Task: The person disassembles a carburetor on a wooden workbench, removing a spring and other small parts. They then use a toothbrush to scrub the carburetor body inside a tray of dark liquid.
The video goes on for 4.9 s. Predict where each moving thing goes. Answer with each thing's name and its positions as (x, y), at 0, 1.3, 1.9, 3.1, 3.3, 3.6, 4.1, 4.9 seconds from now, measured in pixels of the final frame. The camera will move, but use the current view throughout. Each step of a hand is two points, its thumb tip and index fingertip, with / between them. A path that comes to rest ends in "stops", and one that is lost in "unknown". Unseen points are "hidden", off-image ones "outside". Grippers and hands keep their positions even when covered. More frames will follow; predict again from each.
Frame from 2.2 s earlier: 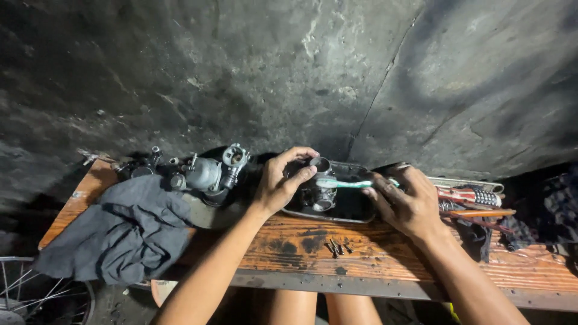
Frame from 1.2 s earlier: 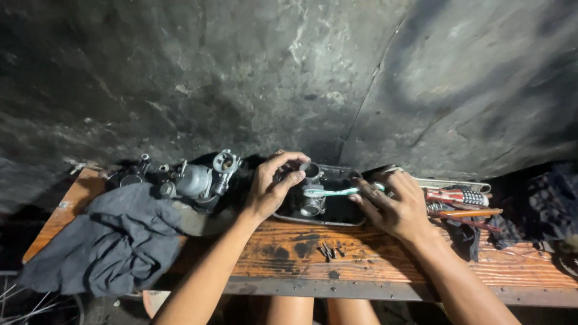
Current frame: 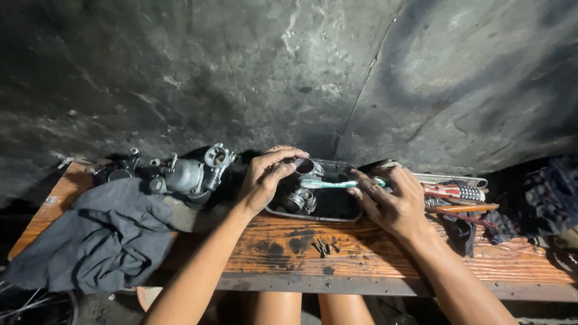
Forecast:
green and white toothbrush: (343, 184) (366, 168) (354, 181) (342, 182) (337, 186) (339, 185) (340, 187) (345, 181)
right hand: (353, 185)/(353, 173) (383, 172)/(386, 163) (364, 181)/(378, 184) (354, 185)/(352, 175) (356, 189)/(355, 181) (354, 187)/(355, 181) (356, 189)/(354, 181) (358, 183)/(355, 173)

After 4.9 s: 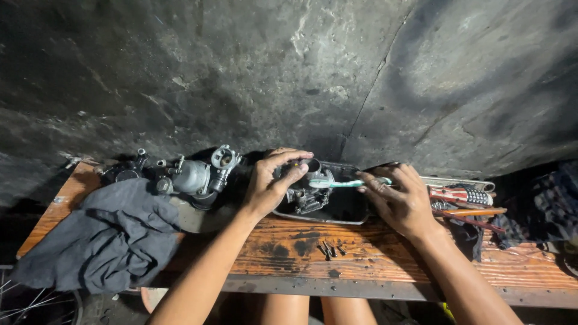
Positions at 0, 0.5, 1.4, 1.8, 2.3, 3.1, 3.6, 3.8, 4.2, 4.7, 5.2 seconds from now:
green and white toothbrush: (350, 183) (340, 191) (352, 178) stops
left hand: (307, 168)/(311, 158) (310, 170)/(313, 156) (302, 170)/(307, 157) (303, 170)/(307, 156) (305, 169)/(309, 149) (303, 167)/(309, 151) (299, 167)/(307, 152) (300, 168)/(309, 154) (301, 168)/(311, 170) (310, 174)/(311, 171) (312, 175)/(311, 156)
right hand: (364, 186)/(361, 176) (357, 194)/(353, 185) (366, 178)/(369, 168) (360, 181)/(365, 169) (365, 179)/(372, 169) (365, 180)/(375, 174) (365, 180)/(375, 173) (359, 184)/(372, 177) (361, 182)/(371, 173) (361, 183)/(371, 174) (359, 181)/(378, 180)

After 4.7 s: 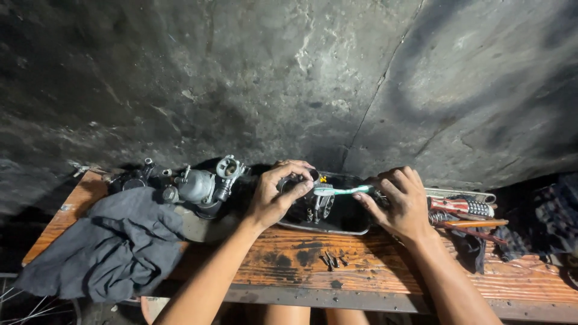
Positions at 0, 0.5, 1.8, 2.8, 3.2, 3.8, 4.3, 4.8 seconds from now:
left hand: (312, 184)/(313, 180) (313, 184)/(313, 166) (309, 181)/(309, 156) (314, 184)/(310, 161) stops
right hand: (361, 192)/(371, 184) (359, 191)/(378, 190) (357, 193)/(374, 193) (354, 194)/(368, 191) (352, 196)/(371, 196) (355, 198)/(372, 194) (356, 199)/(374, 199) (358, 194)/(383, 199)

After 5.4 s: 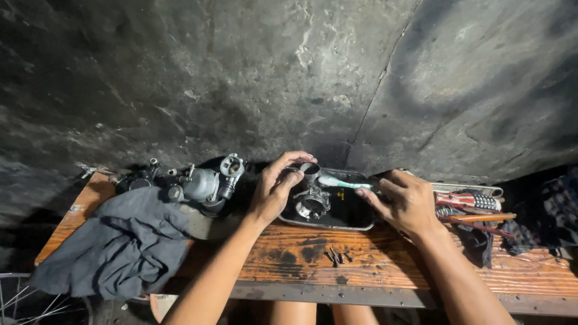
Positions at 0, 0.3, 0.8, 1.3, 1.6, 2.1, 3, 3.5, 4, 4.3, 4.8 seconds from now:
green and white toothbrush: (359, 186) (362, 185) (368, 186) (376, 171) (362, 182) (349, 184) (347, 193) (351, 190) (345, 198) stops
left hand: (304, 172)/(313, 158) (300, 170)/(313, 161) (310, 176)/(317, 174) (315, 177)/(317, 164) (313, 173)/(319, 161) (313, 175)/(314, 156) (317, 181)/(311, 155) (311, 175)/(305, 151) (312, 175)/(308, 152) stops
right hand: (363, 190)/(385, 197) (367, 190)/(388, 195) (378, 190)/(391, 190) (392, 179)/(399, 177) (376, 185)/(388, 182) (364, 184)/(369, 176) (356, 192)/(360, 185) (361, 190)/(366, 183) (354, 196)/(359, 189) (359, 194)/(364, 186) (359, 193)/(363, 188)

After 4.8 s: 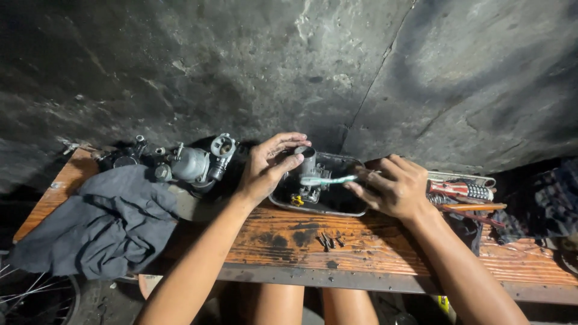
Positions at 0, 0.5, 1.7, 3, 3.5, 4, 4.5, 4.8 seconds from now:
green and white toothbrush: (342, 180) (346, 175) (342, 180) (338, 181) (340, 178) (351, 171) (346, 169) (346, 181)
right hand: (355, 178)/(360, 173) (360, 175)/(364, 166) (356, 180)/(359, 173) (348, 180)/(353, 173) (353, 177)/(359, 172) (363, 172)/(368, 165) (361, 173)/(364, 163) (358, 181)/(361, 172)

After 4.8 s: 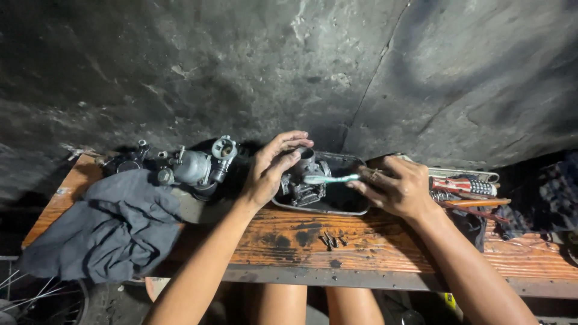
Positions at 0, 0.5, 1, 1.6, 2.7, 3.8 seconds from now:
green and white toothbrush: (346, 179) (341, 182) (360, 167) (359, 185) (352, 171) (348, 188)
left hand: (301, 154)/(307, 134) (312, 167)/(309, 135) (304, 160)/(303, 139) (303, 159)/(307, 157) (306, 167)/(308, 161) (310, 169)/(312, 164)
right hand: (358, 179)/(361, 170) (353, 180)/(355, 174) (370, 169)/(375, 162) (366, 189)/(388, 182) (366, 174)/(385, 179) (359, 197)/(375, 183)

